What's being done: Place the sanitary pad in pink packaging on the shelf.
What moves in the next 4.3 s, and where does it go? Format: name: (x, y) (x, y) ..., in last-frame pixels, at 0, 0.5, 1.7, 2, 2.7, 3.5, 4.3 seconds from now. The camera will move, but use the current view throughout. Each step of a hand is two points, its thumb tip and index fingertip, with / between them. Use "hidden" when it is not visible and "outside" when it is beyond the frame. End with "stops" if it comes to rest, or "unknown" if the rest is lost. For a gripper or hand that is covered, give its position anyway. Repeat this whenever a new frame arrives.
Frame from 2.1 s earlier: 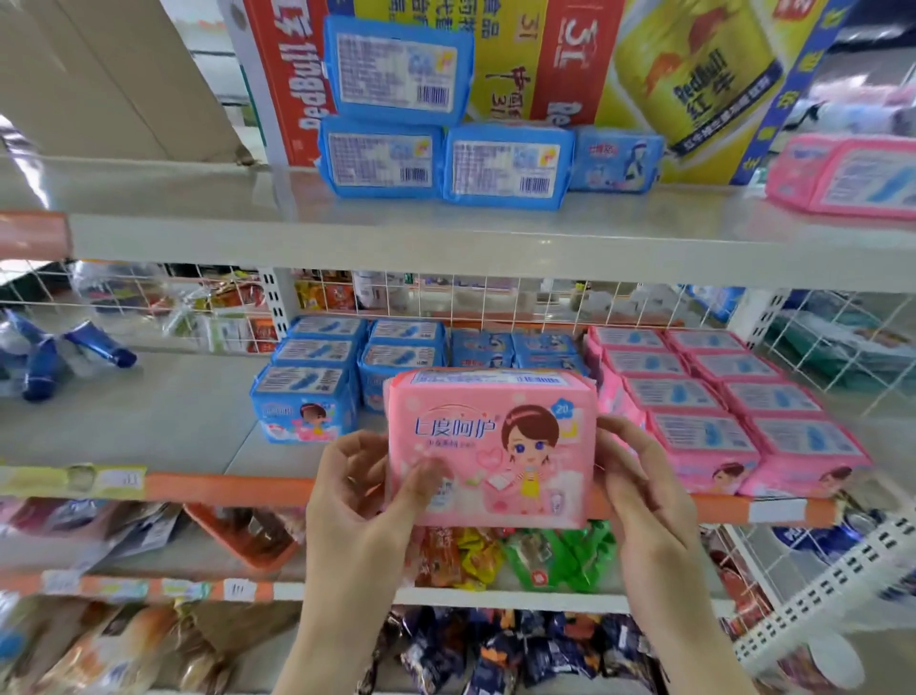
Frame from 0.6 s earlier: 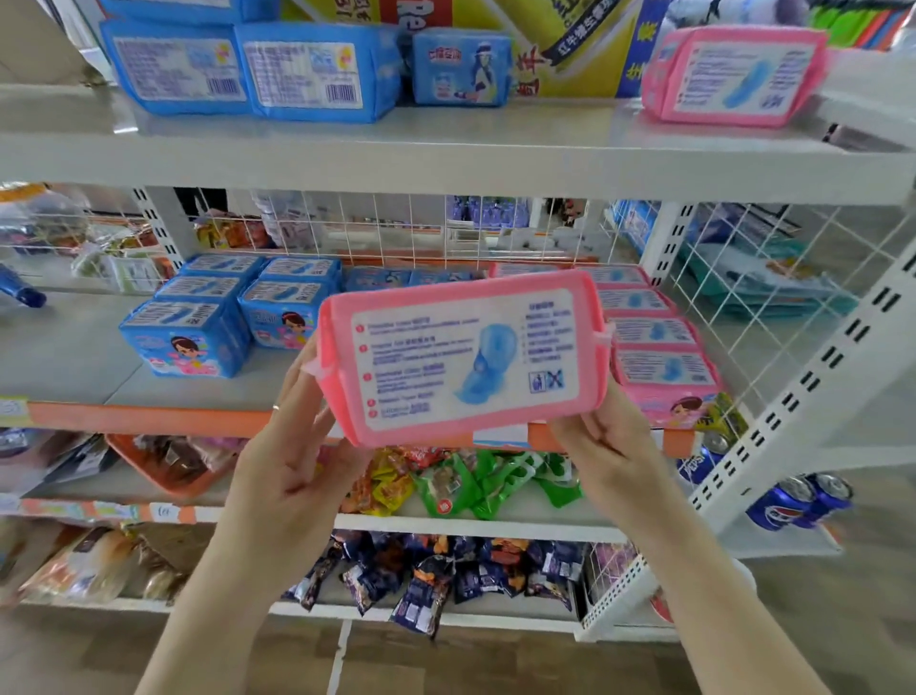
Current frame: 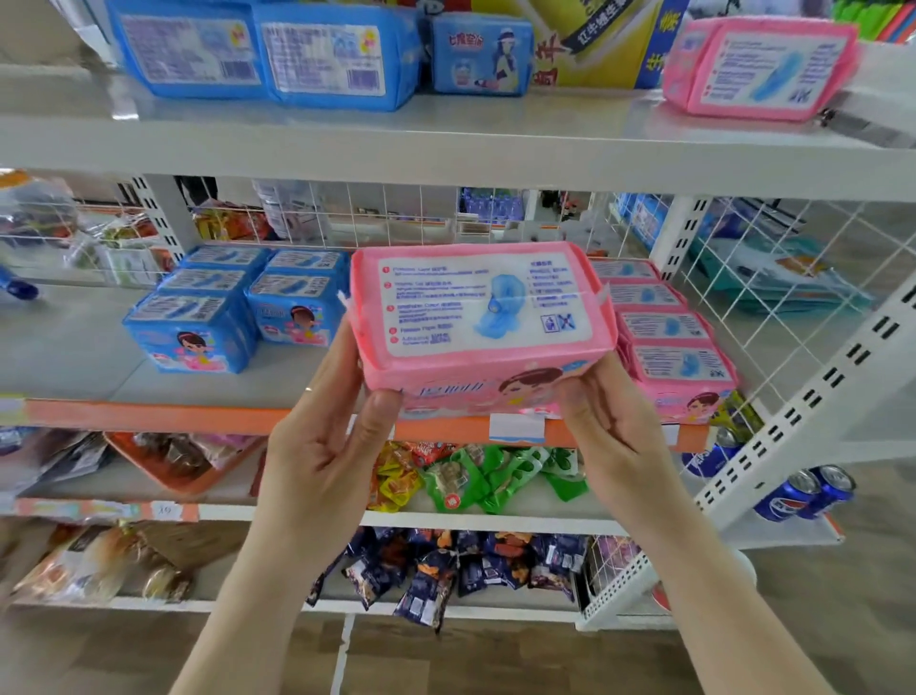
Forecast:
pink sanitary pad pack: (481, 322) (388, 341) (505, 356) (623, 357) (617, 308) (634, 270) (634, 245)
left hand: (385, 378)/(368, 313) (309, 340)/(329, 306) (445, 324)/(416, 400) (564, 333)/(553, 401) (587, 312)/(567, 315) (609, 276)/(592, 276) (614, 253)/(593, 254)
right hand: (559, 379)/(546, 323) (471, 343)/(472, 304) (585, 345)/(558, 375) (684, 351)/(670, 357) (660, 321)/(660, 296) (668, 284)/(670, 261) (664, 258)/(669, 249)

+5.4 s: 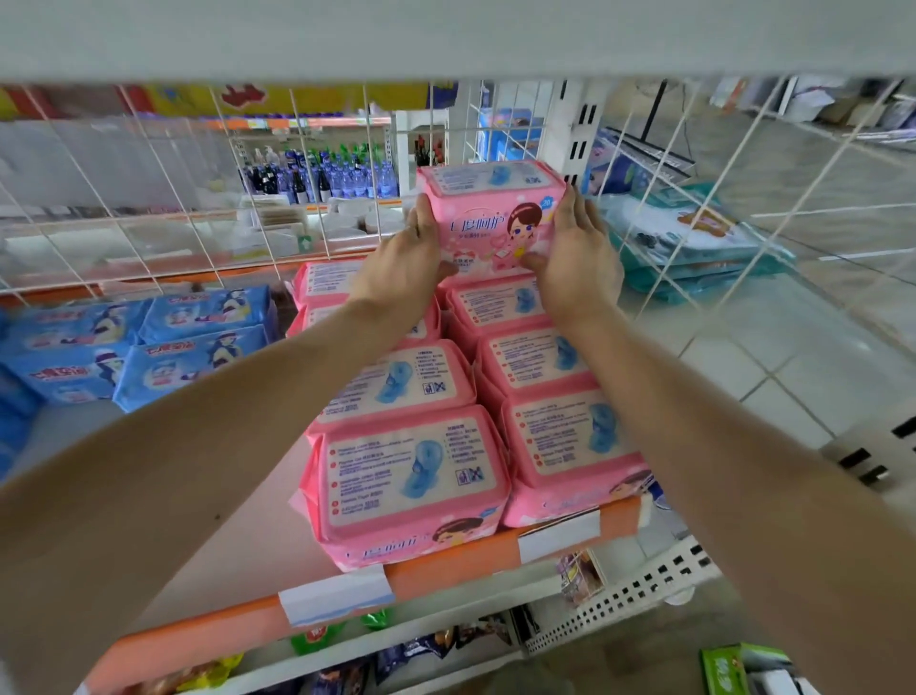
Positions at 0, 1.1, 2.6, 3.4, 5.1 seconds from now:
left hand: (454, 265)/(419, 185) (475, 546)/(450, 390) outside/(83, 574) unknown
right hand: (525, 250)/(575, 179) (497, 436)/(524, 356) (239, 685)/(301, 452) unknown

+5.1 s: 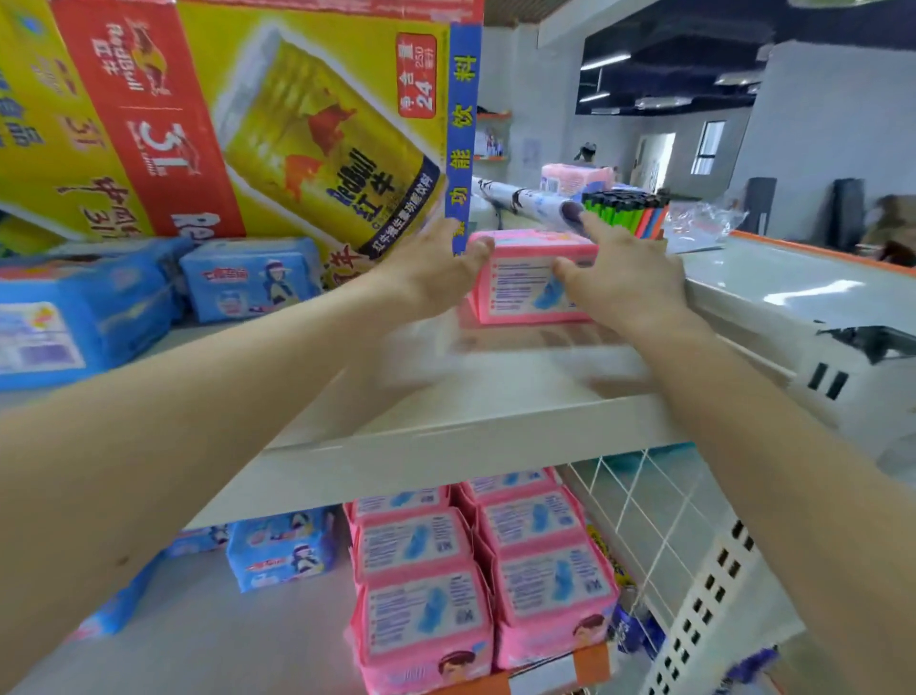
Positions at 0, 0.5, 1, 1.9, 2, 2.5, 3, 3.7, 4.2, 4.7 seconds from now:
pink sanitary pad pack: (532, 277) (541, 254) (417, 208) (243, 549) (250, 572) (374, 652) (445, 683) outside outside outside
right hand: (560, 257)/(575, 211) (568, 210)/(590, 193) (486, 23)/(476, 24) outside outside outside outside outside outside outside

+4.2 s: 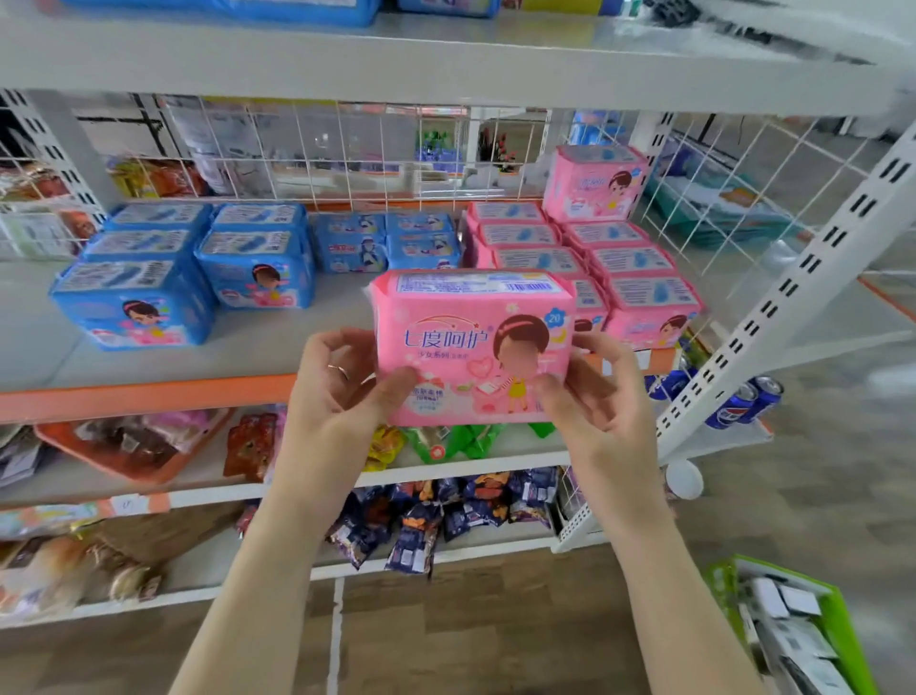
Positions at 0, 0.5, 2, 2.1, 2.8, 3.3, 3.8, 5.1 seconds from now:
pink sanitary pad pack: (474, 347) (481, 334) (574, 332) (555, 325) (513, 332) (608, 292) (584, 268) (515, 185)
left hand: (415, 375)/(384, 345) (355, 373)/(390, 335) (536, 329)/(513, 287) (514, 310)/(497, 314) (460, 281)/(431, 346) (584, 280)/(567, 309) (576, 290)/(564, 270) (500, 202)/(484, 195)
right hand: (540, 381)/(565, 342) (584, 412)/(577, 349) (678, 328)/(645, 307) (654, 313)/(627, 300) (577, 308)/(572, 366) (676, 276)/(663, 306) (623, 285)/(625, 255) (536, 194)/(559, 208)

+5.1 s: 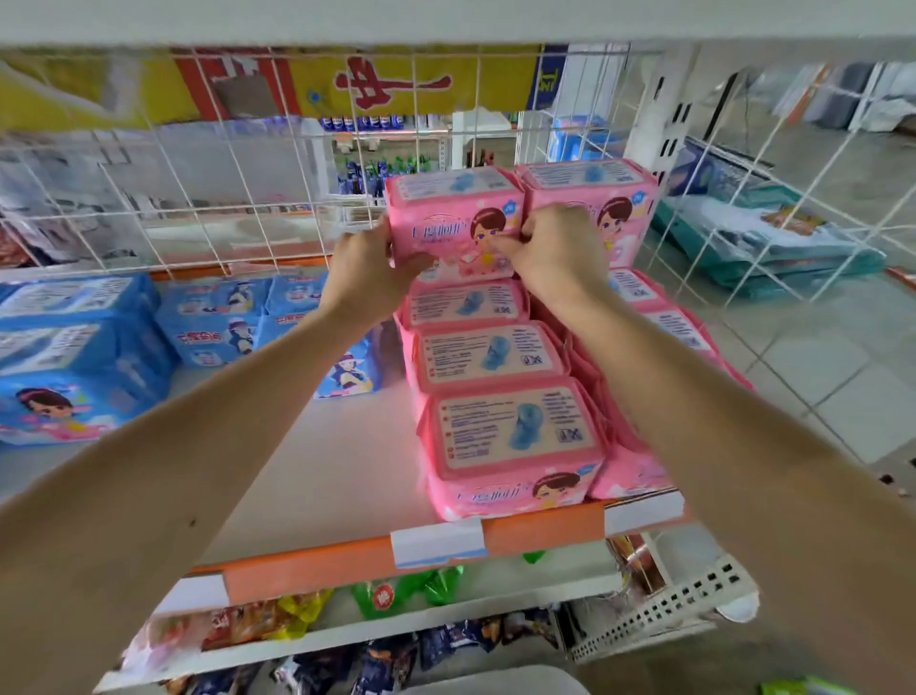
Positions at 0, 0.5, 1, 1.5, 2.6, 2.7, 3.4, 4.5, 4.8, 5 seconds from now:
left hand: (429, 255)/(408, 246) (462, 234)/(417, 160) (462, 232)/(433, 183) (469, 233)/(421, 173) (462, 352)/(456, 285) (450, 371)/(449, 301) outside/(237, 694) unknown
right hand: (484, 240)/(522, 259) (541, 237)/(557, 177) (540, 232)/(555, 182) (550, 231)/(553, 176) (488, 322)/(524, 261) (480, 346)/(517, 278) outside/(437, 650) unknown

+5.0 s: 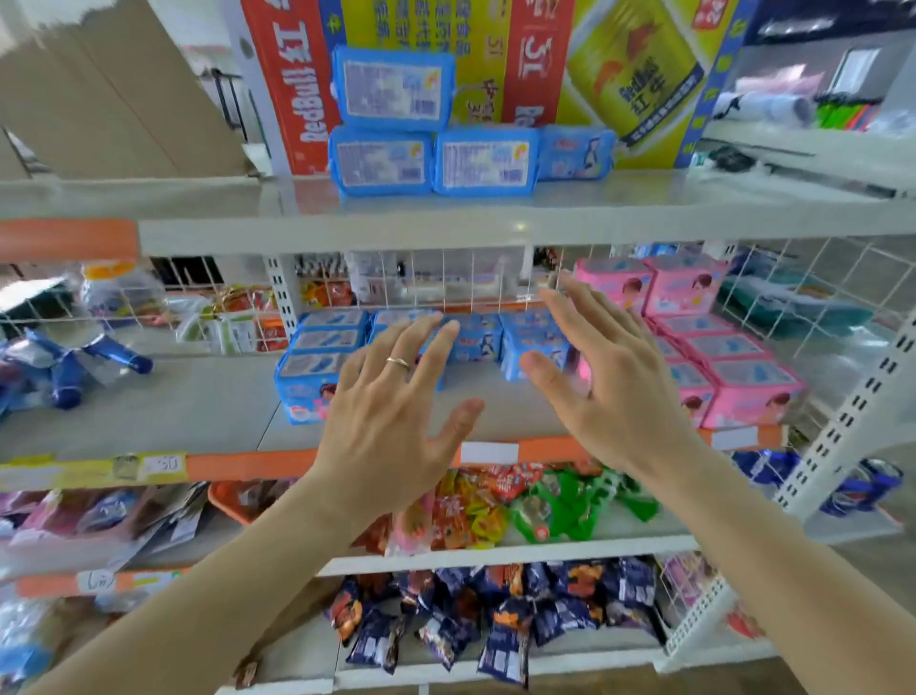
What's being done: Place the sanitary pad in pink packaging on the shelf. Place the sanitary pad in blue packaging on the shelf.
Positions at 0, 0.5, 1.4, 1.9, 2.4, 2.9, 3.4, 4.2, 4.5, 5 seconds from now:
small blue sanitary pad pack: (577, 153) (577, 153) (591, 140) (600, 130) (713, 78) (749, 148) (622, 301) (527, 446) (551, 438) (570, 373)
left hand: (474, 394)/(446, 325) (618, 298)/(574, 247) (613, 136)/(573, 112) (601, 142)/(576, 108) (712, 106)/(683, 47) (752, 185)/(720, 122) (606, 297)/(549, 277) (490, 430)/(475, 420) (525, 413)/(513, 418) (560, 409)/(546, 358)
right hand: (528, 354)/(544, 285) (656, 254)/(654, 200) (615, 143)/(629, 109) (624, 157)/(612, 131) (736, 126)/(756, 67) (800, 175)/(801, 128) (683, 291)/(683, 267) (568, 420)/(561, 448) (587, 408)/(585, 441) (621, 387)/(611, 356)

